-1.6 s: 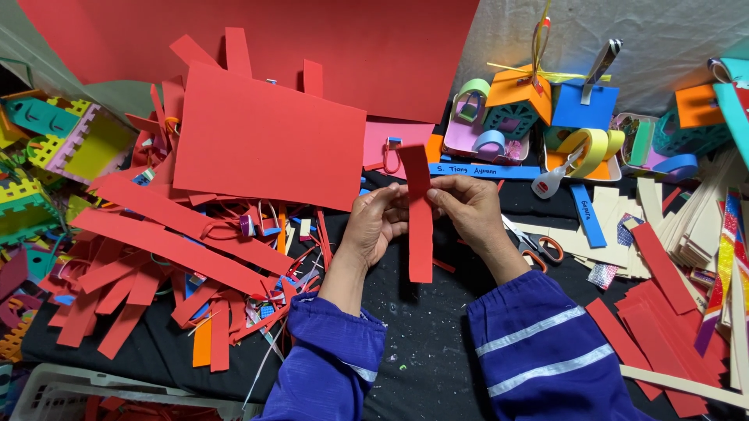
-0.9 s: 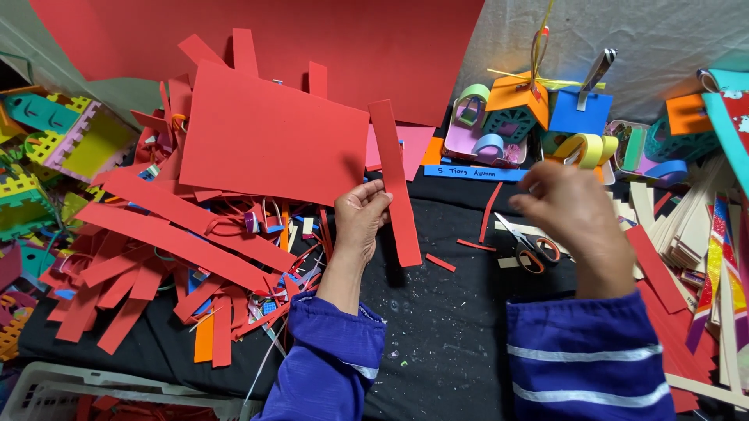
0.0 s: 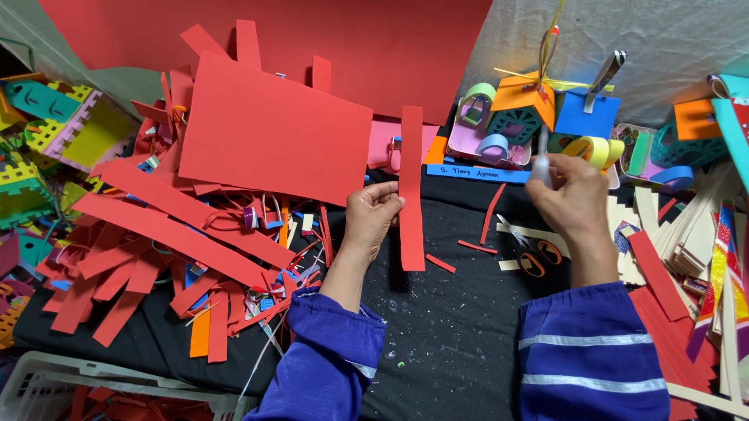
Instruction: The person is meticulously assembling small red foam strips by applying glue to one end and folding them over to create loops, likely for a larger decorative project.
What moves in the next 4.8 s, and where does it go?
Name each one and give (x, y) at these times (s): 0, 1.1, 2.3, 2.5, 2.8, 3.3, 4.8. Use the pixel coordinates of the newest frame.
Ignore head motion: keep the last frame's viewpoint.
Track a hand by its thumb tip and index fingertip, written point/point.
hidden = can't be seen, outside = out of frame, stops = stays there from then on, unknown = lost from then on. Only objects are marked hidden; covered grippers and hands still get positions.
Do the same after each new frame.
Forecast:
small white glue bottle: (542, 167) (468, 196) (465, 197) (464, 197) (465, 197) (465, 196) (455, 199)
right hand: (532, 184)/(532, 162) (470, 208)/(459, 187) (468, 211)/(457, 190) (468, 211)/(457, 192) (469, 210)/(458, 193) (471, 210)/(461, 191) (462, 212)/(452, 193)

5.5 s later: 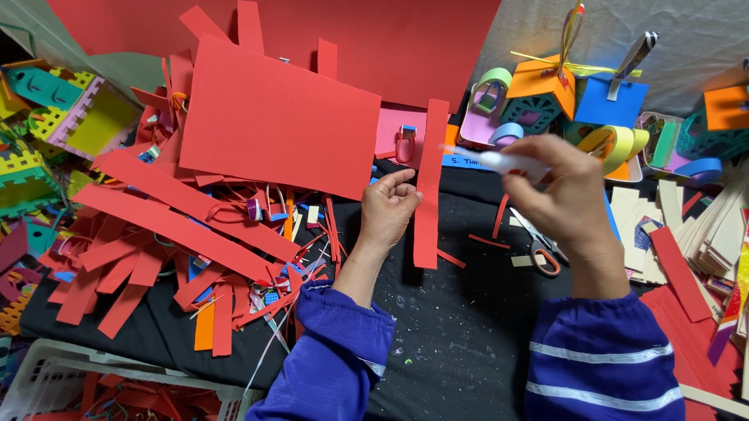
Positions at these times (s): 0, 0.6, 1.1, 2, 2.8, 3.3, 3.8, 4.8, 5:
long red foam strip: (429, 185) (425, 179) (421, 177) (418, 177) (443, 191) (443, 192) (443, 192) (438, 189) (439, 189)
small white glue bottle: (509, 165) (584, 166) (571, 174) (562, 180) stops
short thin red foam piece: (451, 258) (451, 258) (451, 258) (446, 247) (485, 185) (482, 173) (460, 191) (454, 214) (454, 213)
left hand: (419, 196)/(414, 172) (417, 190)/(410, 168) (414, 187)/(407, 166) (414, 188)/(404, 164) (434, 201)/(428, 175) stops
right hand: (510, 176)/(505, 154) (568, 171)/(590, 169) (555, 177)/(585, 173) (457, 252)/(452, 249) (478, 189)/(473, 178) (473, 179)/(486, 171) (461, 190)/(471, 180) (463, 218)/(455, 212) (459, 214)/(452, 209)

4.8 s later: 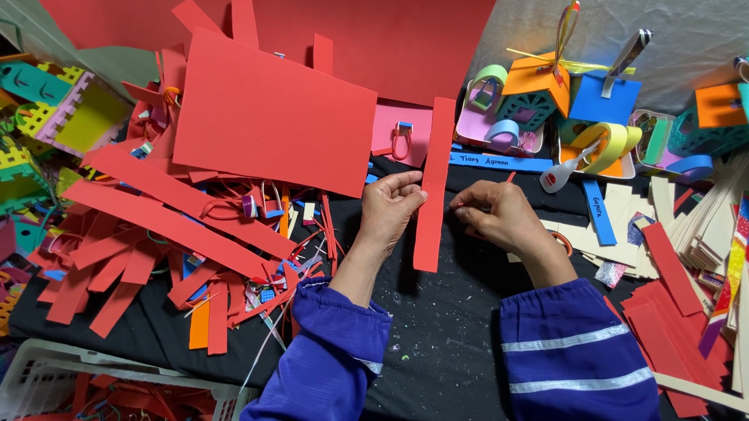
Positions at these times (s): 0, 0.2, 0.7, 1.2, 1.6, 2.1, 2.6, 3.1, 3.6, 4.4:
short thin red foam piece: (451, 209) (450, 208) (466, 181) (453, 185) stops
right hand: (459, 214)/(451, 208) (455, 210)/(448, 205) (461, 191)/(459, 172) (451, 182)/(457, 163) (451, 184)/(455, 168) (450, 185)/(454, 170) (450, 185)/(455, 171) (449, 186)/(454, 174) (450, 184)/(457, 173) (457, 186)/(468, 158)

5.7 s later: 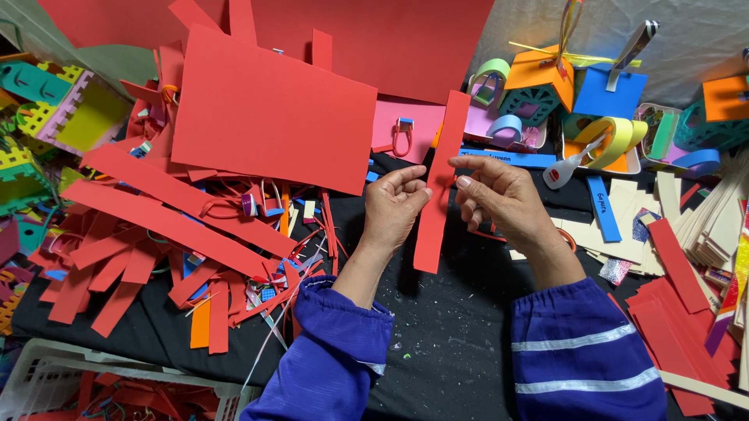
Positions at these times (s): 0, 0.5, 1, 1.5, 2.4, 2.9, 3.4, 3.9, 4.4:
left hand: (430, 192)/(423, 165) (429, 192)/(423, 166) (431, 193)/(424, 166) (435, 196)/(429, 169) (434, 197)/(430, 170) (434, 198)/(430, 170) (435, 195)/(433, 171) (438, 197)/(438, 178) (439, 198)/(440, 178)
right hand: (460, 179)/(451, 164) (457, 191)/(450, 166) (456, 187)/(447, 178) (463, 185)/(452, 185) (465, 191)/(452, 187) (460, 192)/(451, 191) (453, 191)/(450, 184) stops

